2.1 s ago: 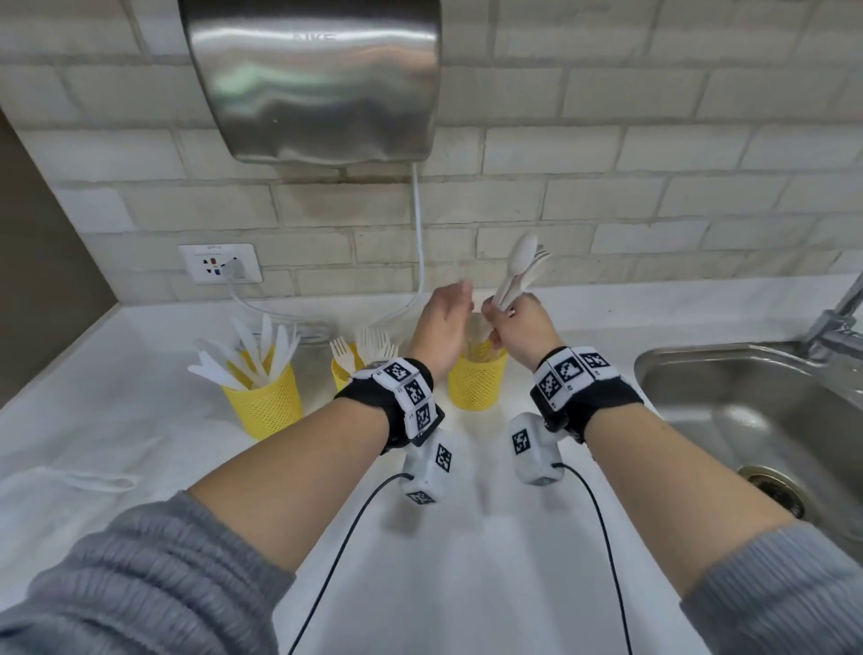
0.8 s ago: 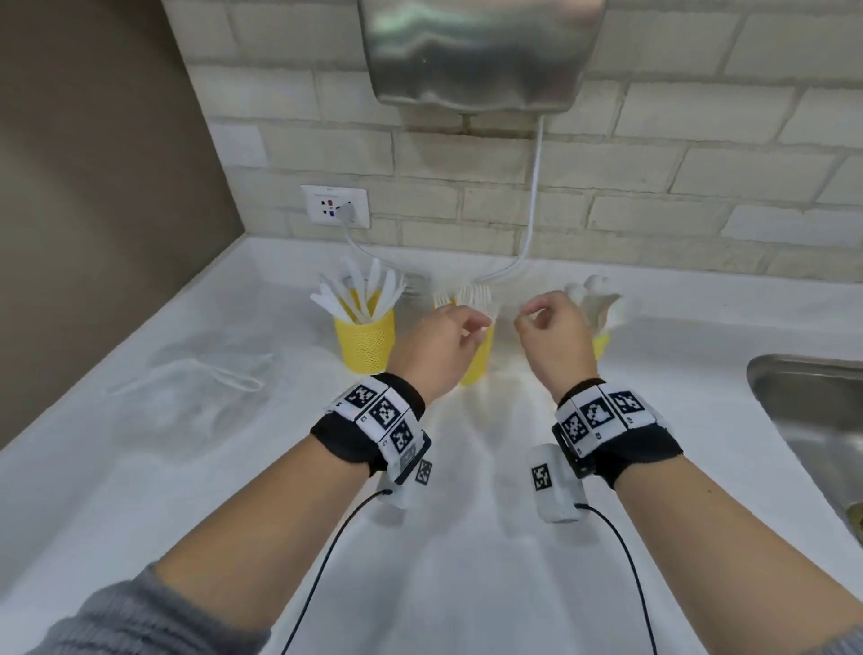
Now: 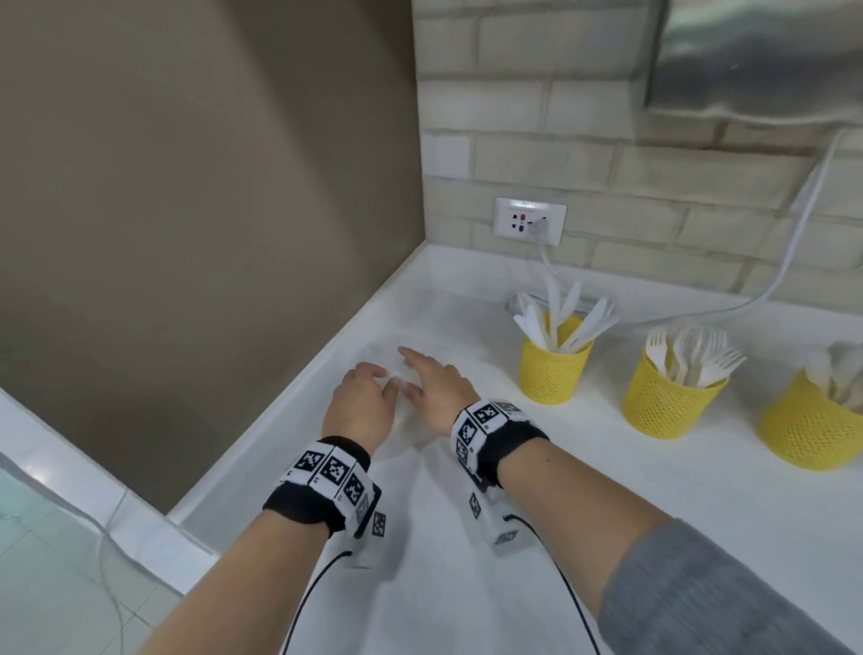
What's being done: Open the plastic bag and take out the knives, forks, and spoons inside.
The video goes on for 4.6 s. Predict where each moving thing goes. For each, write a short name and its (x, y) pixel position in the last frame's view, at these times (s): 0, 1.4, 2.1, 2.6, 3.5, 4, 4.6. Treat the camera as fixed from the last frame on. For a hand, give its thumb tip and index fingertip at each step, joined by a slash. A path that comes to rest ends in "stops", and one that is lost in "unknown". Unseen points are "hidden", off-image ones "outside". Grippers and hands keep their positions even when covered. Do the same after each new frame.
translucent plastic bag: (391, 378) (557, 504) (559, 501) (566, 493) (566, 462) (539, 487) (523, 492)
left hand: (393, 379)/(382, 374) (557, 457)/(562, 451) (559, 445)/(561, 446) (551, 445)/(552, 447) (540, 376)/(530, 372) (472, 410)/(495, 423) (497, 487)/(517, 433)
right hand: (409, 384)/(399, 350) (580, 485)/(594, 486) (596, 450)/(586, 462) (645, 424)/(622, 434) (640, 390)/(639, 372) (607, 449)/(625, 491) (557, 499)/(540, 461)

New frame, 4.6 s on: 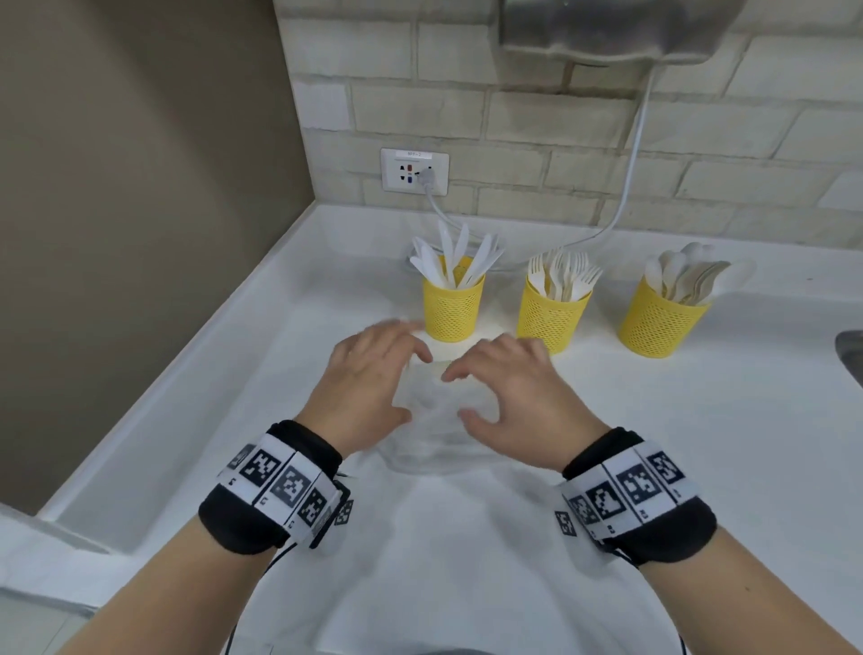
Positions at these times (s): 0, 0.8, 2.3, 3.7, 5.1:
translucent plastic bag: (438, 419) (438, 407) (457, 428) (464, 423) (441, 430)
bunch of mixed white plastic cutlery: hidden hidden hidden (467, 411) (457, 375)
left hand: (412, 413)/(424, 360) (391, 322)/(396, 331) (414, 396)/(387, 377) (389, 444)/(399, 365) (381, 444)/(375, 378)
right hand: (463, 407)/(445, 378) (507, 350)/(484, 361) (515, 399)/(492, 381) (544, 441)/(530, 371) (460, 406)/(467, 380)

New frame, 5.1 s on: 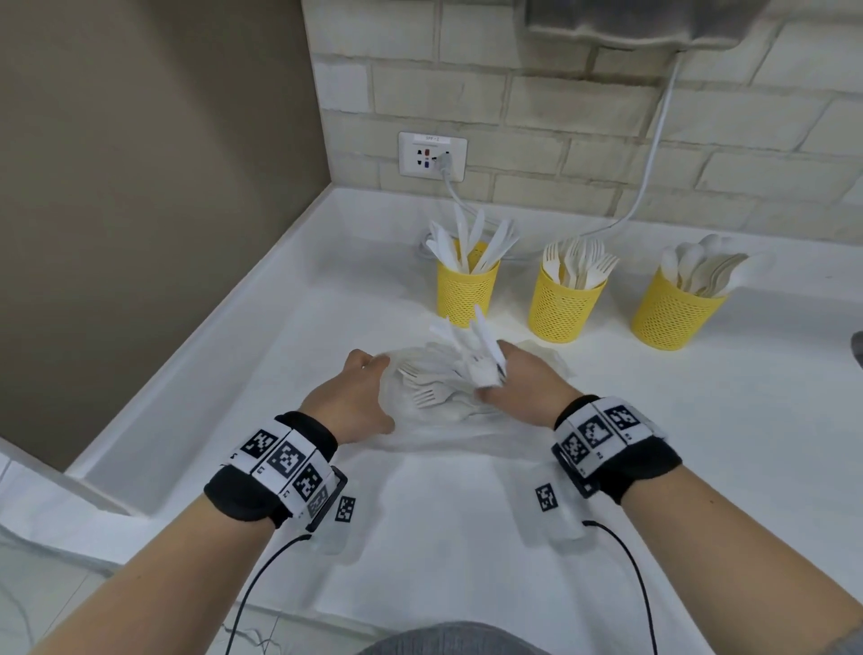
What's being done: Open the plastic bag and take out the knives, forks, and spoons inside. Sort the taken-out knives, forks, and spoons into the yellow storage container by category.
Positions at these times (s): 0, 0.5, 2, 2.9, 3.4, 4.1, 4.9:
translucent plastic bag: (452, 412) (476, 394) stops
bunch of mixed white plastic cutlery: (469, 358) (502, 259) (451, 247) (382, 231) (410, 246) (422, 266) (406, 258)
pair of white plastic knives: hidden hidden (481, 228) (527, 151) (472, 231) hidden hidden
white plastic knife: hidden hidden (453, 167) (373, 153) (418, 162) (446, 173) (484, 234)
left hand: (393, 422)/(388, 359) (520, 352)/(499, 306) (491, 268)/(493, 248) (425, 233)/(421, 238) (446, 260)/(449, 247) (458, 282)/(466, 260) (443, 269)/(445, 251)
right hand: (472, 388)/(478, 363) (468, 274)/(462, 278) (496, 187)/(489, 190) (553, 104)/(550, 102) (484, 224)/(480, 216) (436, 149)/(425, 171) (483, 194)/(481, 204)

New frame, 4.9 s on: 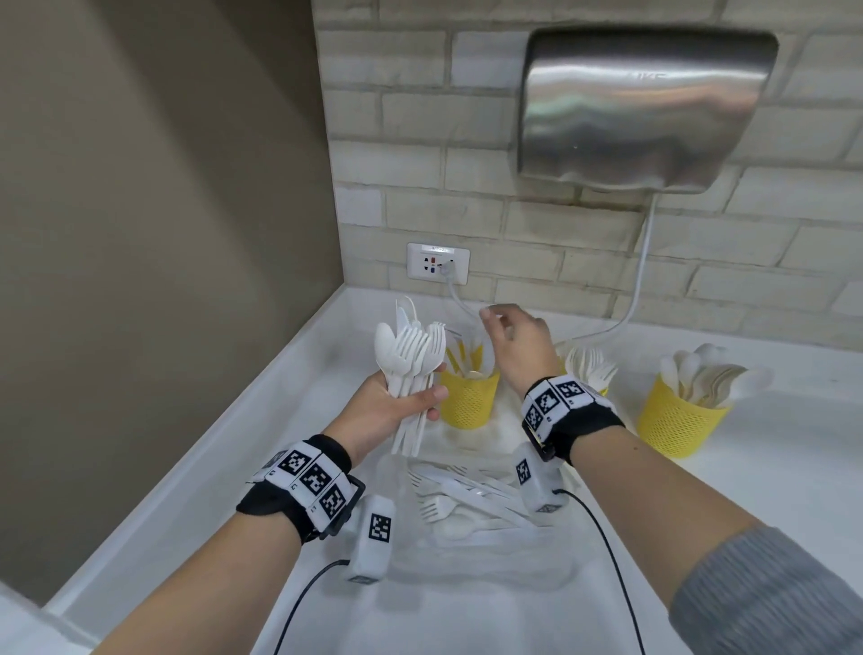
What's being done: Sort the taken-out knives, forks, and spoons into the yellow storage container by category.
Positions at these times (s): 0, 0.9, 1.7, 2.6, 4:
bunch of mixed white plastic cutlery: (410, 374) (413, 373) (422, 358) (420, 352) (389, 332)
white plastic knife: hidden (430, 332) (468, 309) (461, 288) (499, 317)
left hand: (445, 386)/(447, 368) (439, 394)/(434, 385) (440, 375)/(430, 351) (435, 366)/(420, 336) (407, 352)/(404, 341)
right hand: (484, 310)/(482, 316) (426, 331)/(444, 320) (453, 313)/(446, 314) (435, 297)/(447, 312) (494, 316)/(500, 313)

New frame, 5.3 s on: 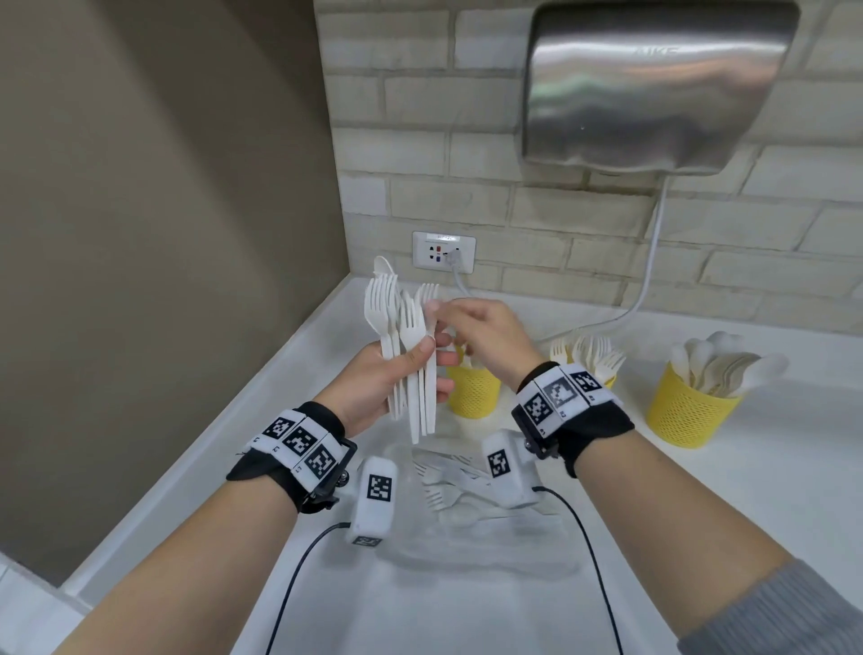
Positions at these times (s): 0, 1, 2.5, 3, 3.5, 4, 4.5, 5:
bunch of mixed white plastic cutlery: (403, 348) (522, 326) (567, 322) (533, 312) (531, 317) (530, 323) (538, 323) (540, 322)
small bunch of white plastic forks: (427, 344) (577, 345) (731, 258) (617, 326) (628, 329) (626, 327) (587, 356) hidden
white plastic fork: hidden hidden (577, 320) (542, 313) (541, 319) (542, 320) (550, 324) (604, 315)
left hand: (431, 342)/(451, 340) (558, 313)/(569, 338) (589, 335)/(577, 344) (553, 319)/(535, 331) (553, 328)/(533, 338) (549, 339)/(536, 342) (562, 336)/(544, 336) (559, 326)/(548, 330)
right hand: (436, 302)/(429, 321) (530, 370)/(539, 355) (747, 222)/(739, 222) (608, 330)/(600, 332) (604, 306)/(610, 338) (619, 307)/(641, 304) (576, 323)/(611, 308) (625, 287)/(618, 281)

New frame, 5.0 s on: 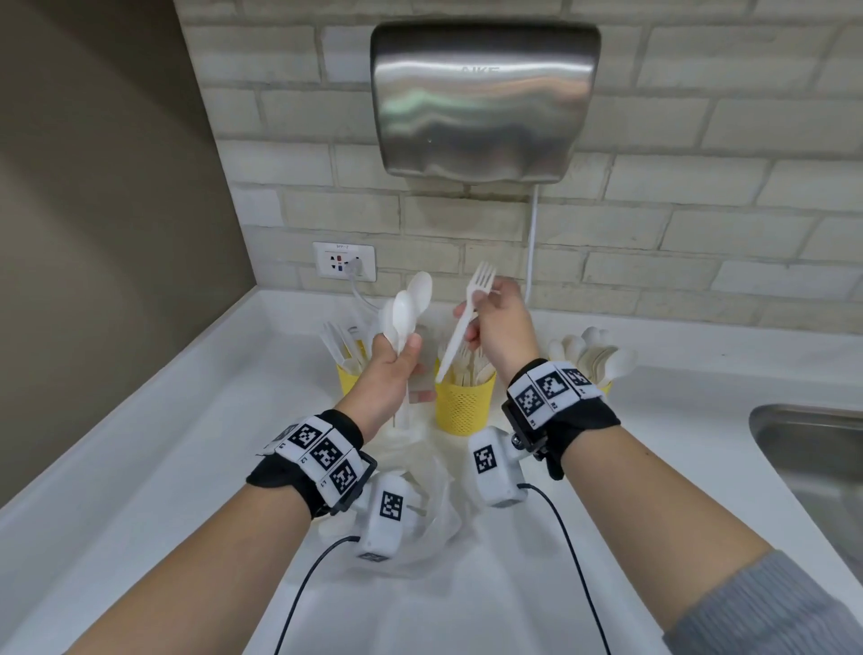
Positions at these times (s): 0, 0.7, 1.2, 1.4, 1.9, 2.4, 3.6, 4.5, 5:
translucent plastic bag: (411, 511) (411, 511) (411, 511) hidden hidden hidden (366, 512) (386, 517) (389, 534)
bunch of mixed white plastic cutlery: (402, 328) (474, 324) (583, 299) (637, 302) (612, 339) (595, 364) hidden hidden hidden
pile of white plastic forks, knives and spoons: hidden hidden hidden hidden hidden hidden (359, 502) (363, 507) (364, 529)
left hand: (416, 331)/(414, 335) (481, 339)/(468, 327) (610, 305)/(583, 307) (676, 304)/(651, 316) (567, 386)/(563, 382) (573, 384)/(565, 378) (324, 562)/(315, 462) (314, 524)/(310, 501) (327, 547)/(321, 508)
right hand: (480, 291)/(476, 286) (519, 280)/(496, 271) (576, 357)/(570, 329) (607, 325)/(597, 317) (591, 347)/(599, 353) (581, 363)/(606, 377) (415, 554)/(395, 464) (392, 527)/(396, 494) (399, 558)/(403, 522)

